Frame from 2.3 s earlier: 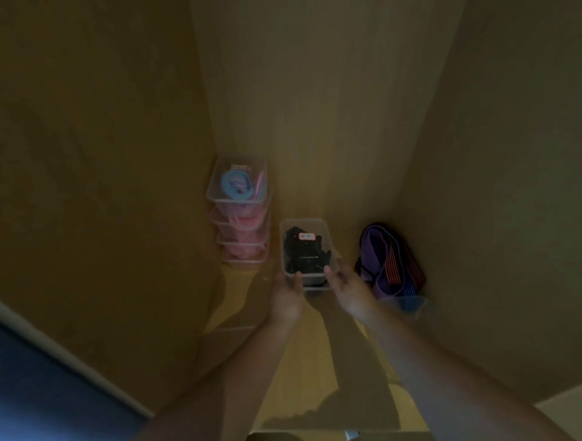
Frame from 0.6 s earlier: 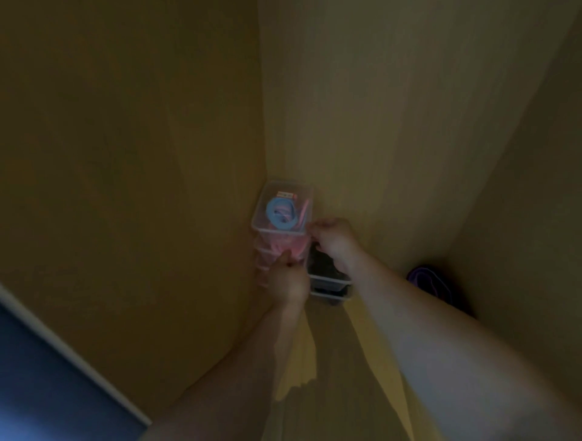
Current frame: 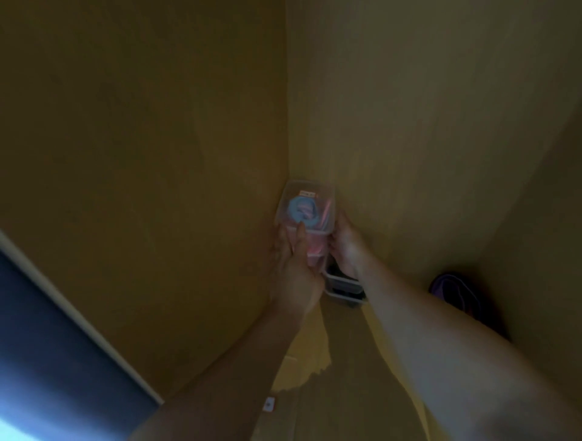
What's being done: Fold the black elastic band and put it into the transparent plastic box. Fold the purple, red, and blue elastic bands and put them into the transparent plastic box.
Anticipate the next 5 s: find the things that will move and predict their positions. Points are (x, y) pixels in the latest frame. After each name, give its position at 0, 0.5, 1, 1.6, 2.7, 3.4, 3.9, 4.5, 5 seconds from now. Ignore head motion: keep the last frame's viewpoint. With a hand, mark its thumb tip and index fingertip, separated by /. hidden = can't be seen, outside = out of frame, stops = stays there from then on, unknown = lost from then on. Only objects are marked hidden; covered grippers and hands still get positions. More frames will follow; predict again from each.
stacked clear boxes of black bands: (343, 283) (343, 283) (353, 276) (357, 272) stops
open clear plastic box: outside outside outside outside (434, 411) stops
purple elastic band: (446, 288) (446, 288) (446, 288) (446, 288) (453, 322) (455, 276) (469, 192) (454, 89) (444, 163)
left hand: (317, 259)/(295, 223) (323, 261)/(291, 222) (360, 327)/(357, 278) outside (350, 372)/(353, 357) (392, 255)/(403, 248) (454, 175)/(463, 160) (401, 187)/(397, 183) (426, 175)/(427, 154)
right hand: (336, 207)/(312, 220) (322, 209)/(308, 229) (403, 278)/(396, 278) outside (446, 366)/(438, 346) (470, 209)/(476, 194) (483, 86)/(470, 86) (532, 59)/(509, 70) (452, 180)/(452, 139)

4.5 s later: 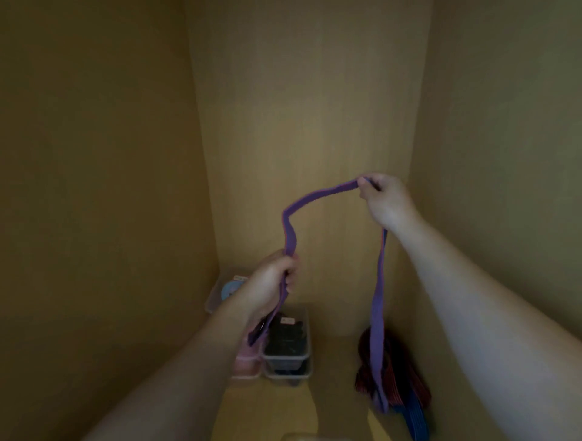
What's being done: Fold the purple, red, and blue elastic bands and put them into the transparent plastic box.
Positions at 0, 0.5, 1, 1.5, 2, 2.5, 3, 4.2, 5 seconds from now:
purple elastic band: (323, 194) (329, 243) (339, 243) (322, 295) (322, 290) (332, 318) (343, 361) (328, 394) (325, 407)
left hand: (300, 266)/(297, 263) (316, 254)/(312, 240) (311, 292)/(308, 288) (318, 289)/(320, 275) (304, 268)/(291, 267) (324, 308)/(323, 290) (329, 354)/(339, 340) (331, 380)/(332, 389) (325, 391)/(328, 399)
right hand: (358, 177)/(350, 183) (336, 255)/(329, 226) (354, 237)/(350, 236) (323, 281)/(309, 271) (314, 296)/(313, 299) (326, 304)/(321, 310) (338, 318)/(327, 352) (329, 376)/(328, 383) (326, 407)/(325, 402)

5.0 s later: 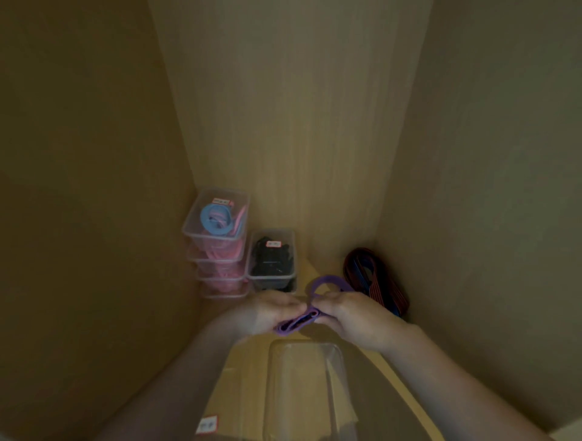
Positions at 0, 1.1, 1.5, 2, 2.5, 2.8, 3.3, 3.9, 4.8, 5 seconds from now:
purple elastic band: (309, 315) (309, 316) (300, 298) (304, 295) (306, 299) (300, 287) (302, 286) (298, 303) (308, 268) (308, 270)
left hand: (310, 303)/(312, 309) (310, 307)/(317, 312) (293, 281)/(306, 281) (293, 276)/(306, 278) (300, 287)/(310, 293) (290, 275)/(305, 272) (284, 263)/(298, 274) (307, 290)/(303, 302) (299, 253)/(305, 255) (304, 256)/(306, 261)
right hand: (311, 315)/(309, 312) (307, 315)/(310, 314) (305, 319)/(294, 297) (304, 310)/(297, 283) (312, 293)/(310, 290) (298, 311)/(291, 274) (310, 303)/(302, 282) (309, 296)/(317, 296) (311, 285)/(308, 254) (316, 281)/(304, 257)

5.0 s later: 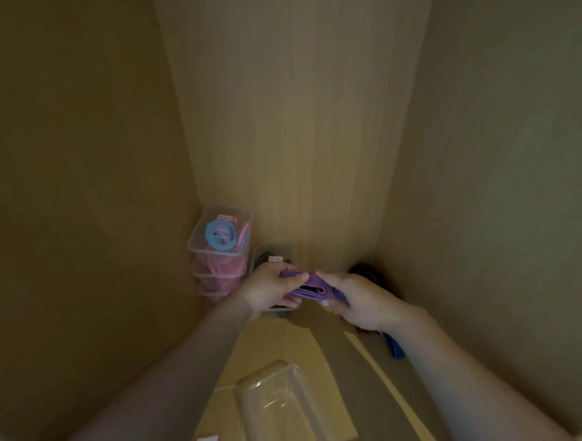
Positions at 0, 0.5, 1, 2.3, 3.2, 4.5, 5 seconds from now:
purple elastic band: (311, 286) (319, 291) (312, 290) (274, 352) (268, 418) (281, 384) (290, 386)
red striped elastic band: (369, 275) (369, 275) (369, 275) (369, 275) (369, 275) (369, 275) (362, 298)
left hand: (307, 273)/(309, 277) (312, 283)/(316, 297) (313, 287)/(313, 292) (286, 350)/(278, 333) (271, 418)/(275, 398) (269, 361)/(274, 353) (295, 341)/(302, 339)
right hand: (319, 298)/(307, 273) (319, 293)/(319, 268) (327, 295)/(304, 284) (285, 368)/(279, 328) (283, 436)/(295, 414) (286, 402)/(292, 366) (368, 324)/(375, 295)

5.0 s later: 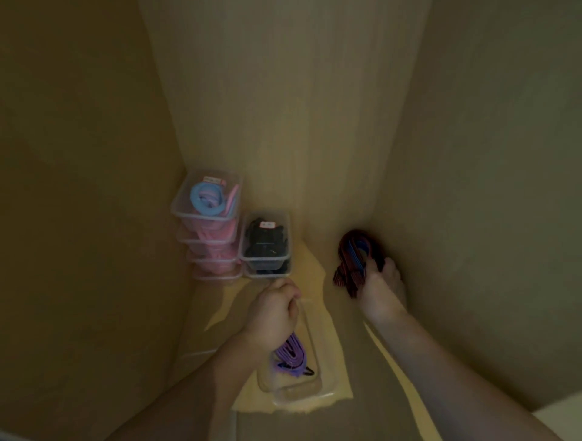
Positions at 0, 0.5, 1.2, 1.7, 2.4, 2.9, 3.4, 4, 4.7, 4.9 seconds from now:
red striped elastic band: (362, 261) (365, 186) (350, 117) (335, 144) (305, 185) (330, 180) (298, 194) (295, 174) (297, 211) (292, 211)
left hand: (291, 304)/(298, 302) (323, 216)/(324, 199) (325, 162)/(325, 172) (302, 198)/(302, 206) (300, 210)/(307, 210) (311, 238)/(319, 231) (291, 205)/(275, 190) (288, 194)/(284, 181) (303, 217)/(302, 227) (293, 214)/(299, 224)
right hand: (363, 287)/(371, 259) (360, 181)/(351, 164) (352, 131)/(348, 116) (345, 155)/(337, 146) (310, 198)/(296, 186) (339, 180)/(320, 185) (315, 215)/(316, 232) (307, 204)/(315, 229) (305, 214)/(296, 222) (304, 225)/(284, 214)

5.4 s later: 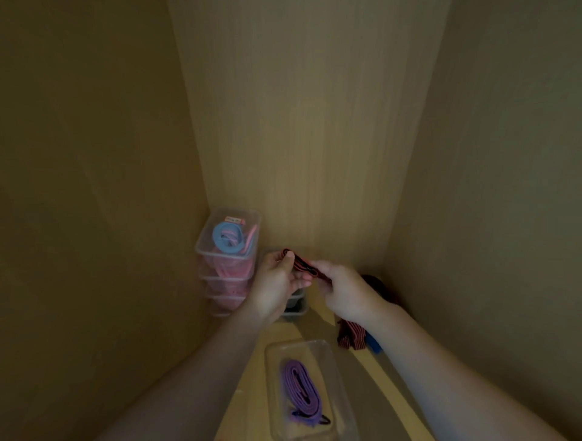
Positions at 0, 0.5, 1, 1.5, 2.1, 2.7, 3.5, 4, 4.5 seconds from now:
red striped elastic band: (305, 266) (301, 289) (311, 265) (301, 264) (305, 300) (306, 291) (307, 300) (304, 299) (302, 266)
left hand: (292, 252)/(304, 262) (309, 276)/(314, 290) (307, 263)/(315, 268) (290, 246)/(308, 255) (312, 283)/(312, 289) (302, 277)/(309, 285) (292, 297)/(301, 289) (303, 280)/(311, 289) (285, 244)/(301, 248)
right hand: (313, 277)/(299, 257) (310, 281)/(304, 283) (318, 274)/(301, 263) (302, 288)/(292, 244) (313, 301)/(297, 287) (313, 305)/(305, 310) (318, 300)/(310, 287) (315, 289)/(316, 296) (315, 278)/(301, 264)

